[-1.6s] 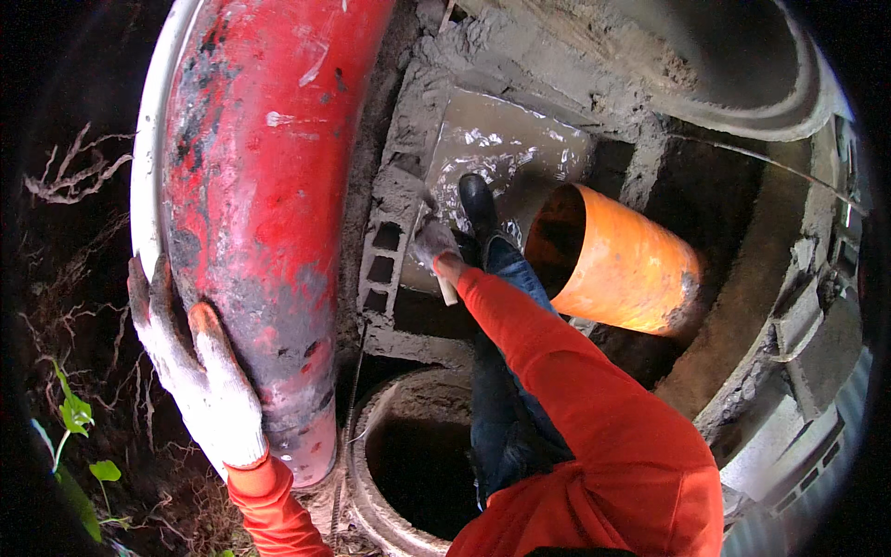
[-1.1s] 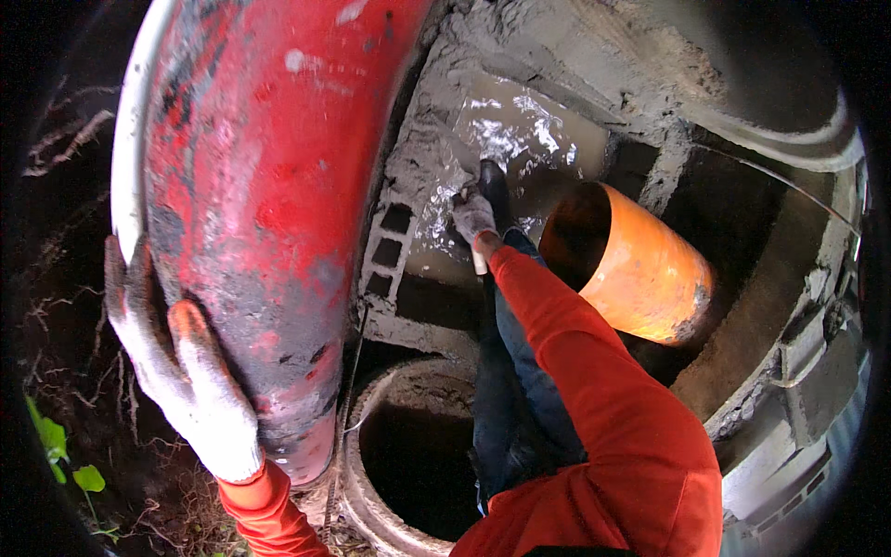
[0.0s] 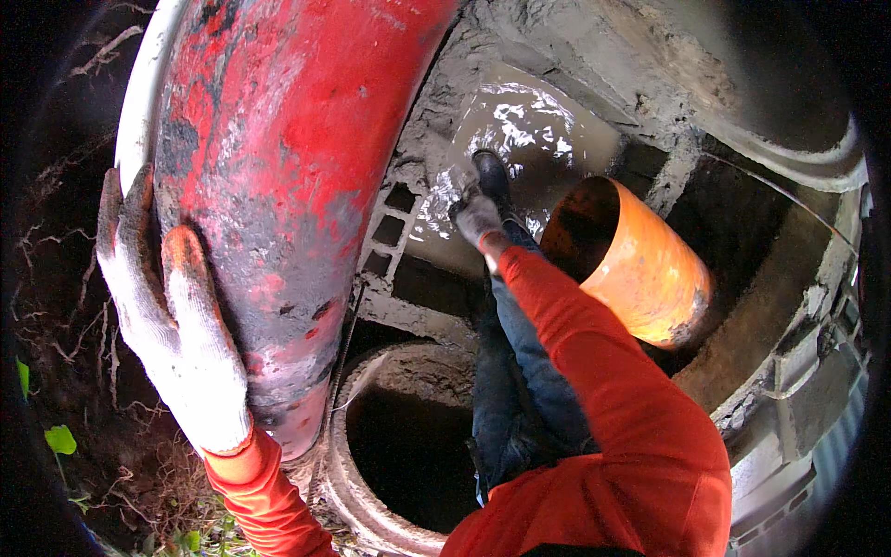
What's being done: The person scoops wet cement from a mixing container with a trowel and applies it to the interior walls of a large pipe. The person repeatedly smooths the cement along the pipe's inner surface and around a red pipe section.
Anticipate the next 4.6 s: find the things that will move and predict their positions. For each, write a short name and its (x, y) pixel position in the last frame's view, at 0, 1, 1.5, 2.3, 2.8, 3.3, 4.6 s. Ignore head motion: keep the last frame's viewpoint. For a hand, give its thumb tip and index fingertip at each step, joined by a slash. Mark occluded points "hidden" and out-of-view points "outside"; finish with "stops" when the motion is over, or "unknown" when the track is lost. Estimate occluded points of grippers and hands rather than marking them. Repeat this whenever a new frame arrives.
cement trowel with pale handle: (464, 195) (796, 172) hidden hidden hidden hidden hidden
left hand: (161, 231)/(136, 168) (236, 203)/(125, 154) unknown
right hand: (463, 212)/(463, 211) (792, 174)/(784, 183) unknown

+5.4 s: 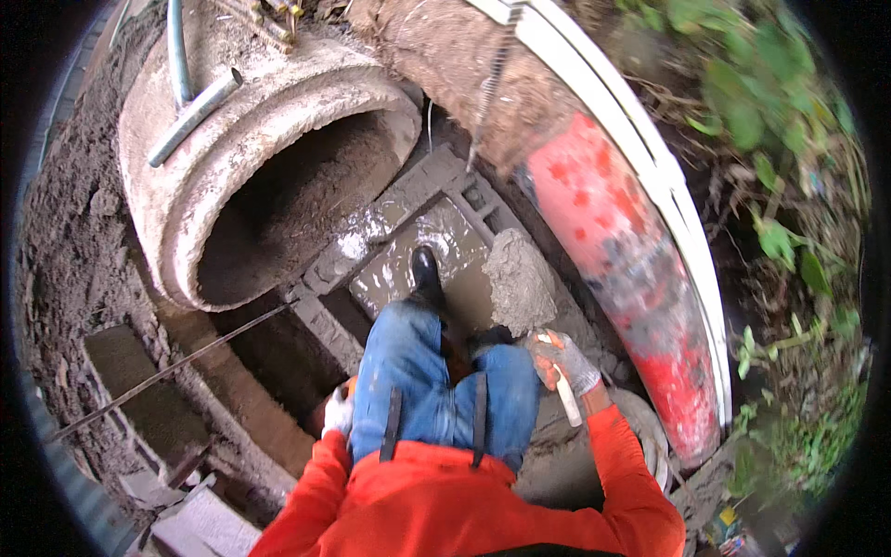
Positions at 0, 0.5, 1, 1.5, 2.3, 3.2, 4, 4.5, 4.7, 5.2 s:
cement trowel with pale handle: (536, 331) (519, 222) (518, 270) (497, 233) (503, 214) (459, 249) (472, 249) (577, 474) (619, 548) outside
left hand: (355, 389)/(348, 385) (369, 419)/(362, 410) (374, 420)/(366, 410) (370, 426)/(363, 418) (363, 423)/(368, 418) (349, 424)/(350, 418) (330, 382)/(324, 372) (611, 356)/(627, 347) (692, 390)/(710, 376) (691, 378)/(710, 354)
right hand: (541, 339)/(532, 346) (517, 229)/(520, 230) (505, 277)/(509, 275) (491, 240)/(493, 242) (501, 227)/(501, 227) (452, 241)/(454, 248) (477, 239)/(468, 248) (565, 477)/(560, 479) outside/(603, 549) outside

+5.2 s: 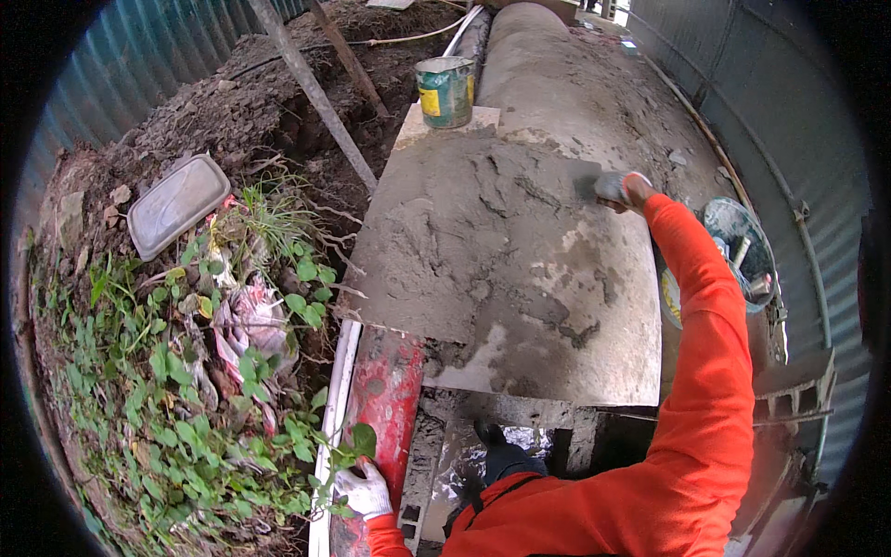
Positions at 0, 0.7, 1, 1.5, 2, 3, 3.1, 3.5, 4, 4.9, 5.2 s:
cement trowel with pale handle: (596, 185) (546, 232) (565, 239) (604, 301) (466, 554) (437, 507) (449, 481) (454, 493) (465, 508) (586, 422) (538, 309)
left hand: (369, 454)/(342, 457) (375, 452)/(353, 456) (374, 453)/(344, 449) (426, 532)/(403, 531) outside outside outside outside outside (386, 492)/(360, 482) (374, 465)/(343, 456)
right hand: (614, 201)/(619, 198) (532, 221)/(541, 227) (548, 228)/(558, 233) (569, 293)/(559, 289) (465, 556)/(486, 550) (447, 504)/(435, 504) (453, 488)/(450, 484) (454, 500)/(460, 496) (465, 519)/(468, 520) (593, 425)/(586, 436) (530, 300)/(528, 312)

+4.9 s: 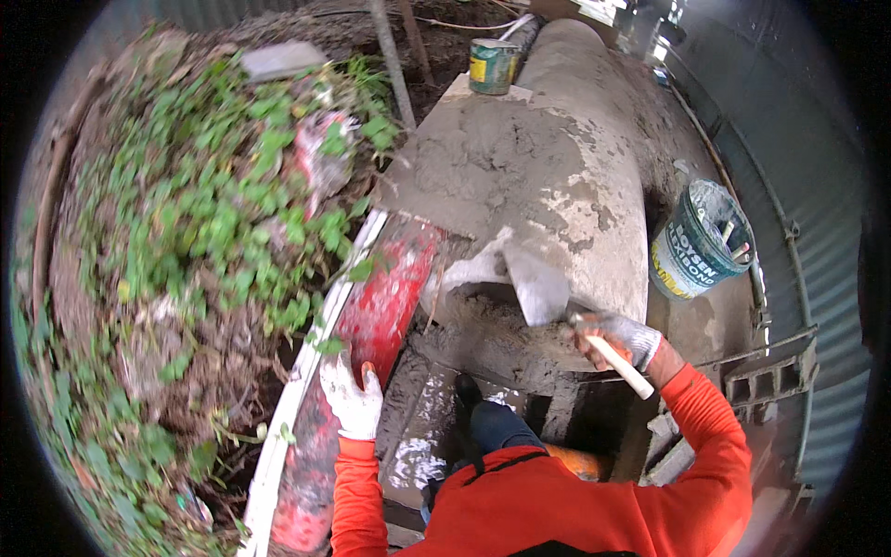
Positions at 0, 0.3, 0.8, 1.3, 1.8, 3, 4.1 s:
cement trowel with pale handle: (568, 315) (531, 224) (498, 176) (538, 154) (558, 339) (408, 434) (410, 475)
left hand: (363, 367)/(341, 347) (354, 352)/(326, 332) (364, 361)/(336, 349) (361, 355)/(333, 338) (297, 485)/(277, 475) (271, 494)/(262, 503) (268, 488)/(252, 494)
right hand: (574, 319)/(567, 330) (525, 215)/(522, 224) (489, 168)/(489, 175) (544, 149)/(534, 151) (560, 356)/(553, 345) (419, 439)/(409, 436) (411, 483)/(415, 479)

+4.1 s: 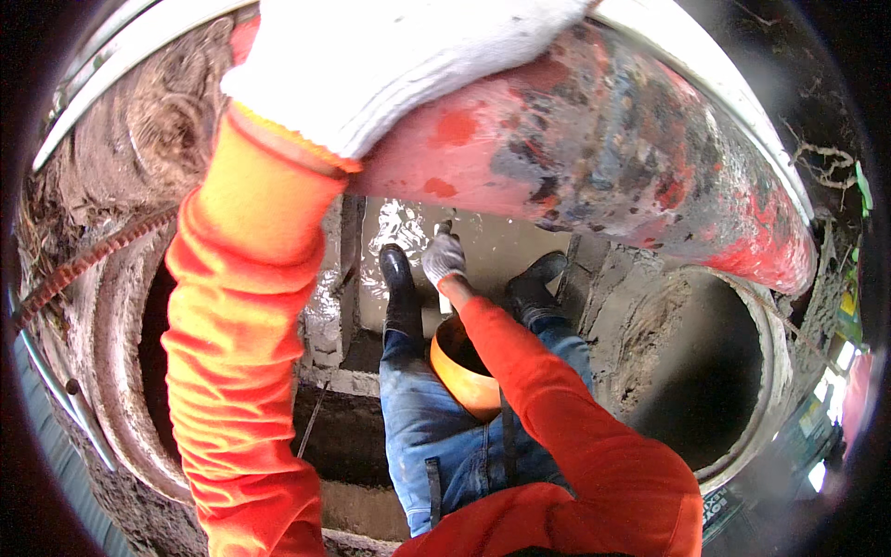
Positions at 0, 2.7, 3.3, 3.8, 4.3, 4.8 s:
cement trowel with pale handle: (443, 234) (437, 254) (501, 230) (587, 267) (640, 314) (592, 285)
right hand: (431, 240)/(438, 242) (423, 230)/(423, 242) (495, 237)/(493, 241) (584, 271)/(583, 273) (633, 329)/(637, 321) (595, 292)/(577, 303)

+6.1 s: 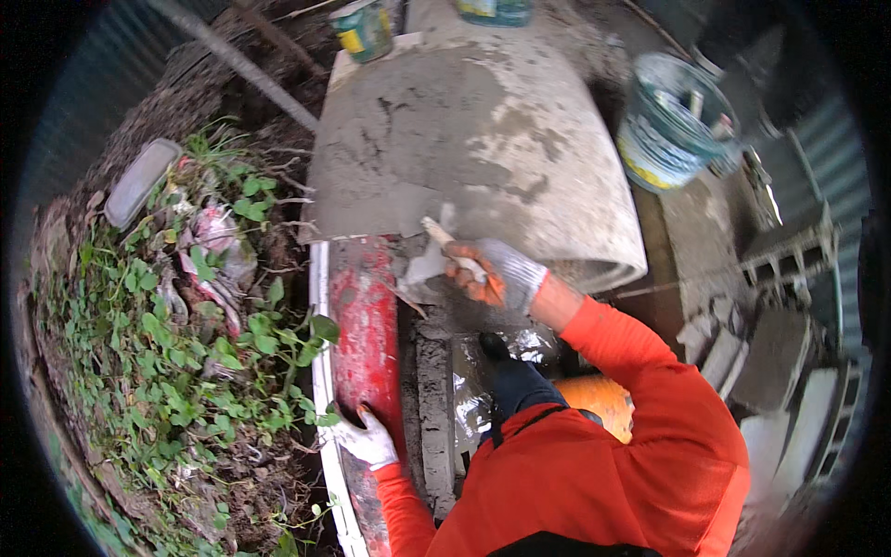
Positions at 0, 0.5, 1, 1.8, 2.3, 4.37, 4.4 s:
cement trowel with pale handle: (434, 230) (378, 172) (405, 166) (383, 166) (403, 149) (591, 362) (593, 362)
left hand: (359, 409)/(332, 406) (373, 401)/(341, 395) (367, 410)/(340, 405) (377, 406)/(351, 404) (367, 403)/(344, 400) (320, 343)/(300, 338) (325, 341)/(305, 335)
right hand: (448, 245)/(448, 252) (376, 167)/(369, 174) (412, 182)/(415, 185) (388, 174)/(394, 176) (457, 162)/(420, 172) (581, 376)/(584, 376) (583, 378)/(585, 379)

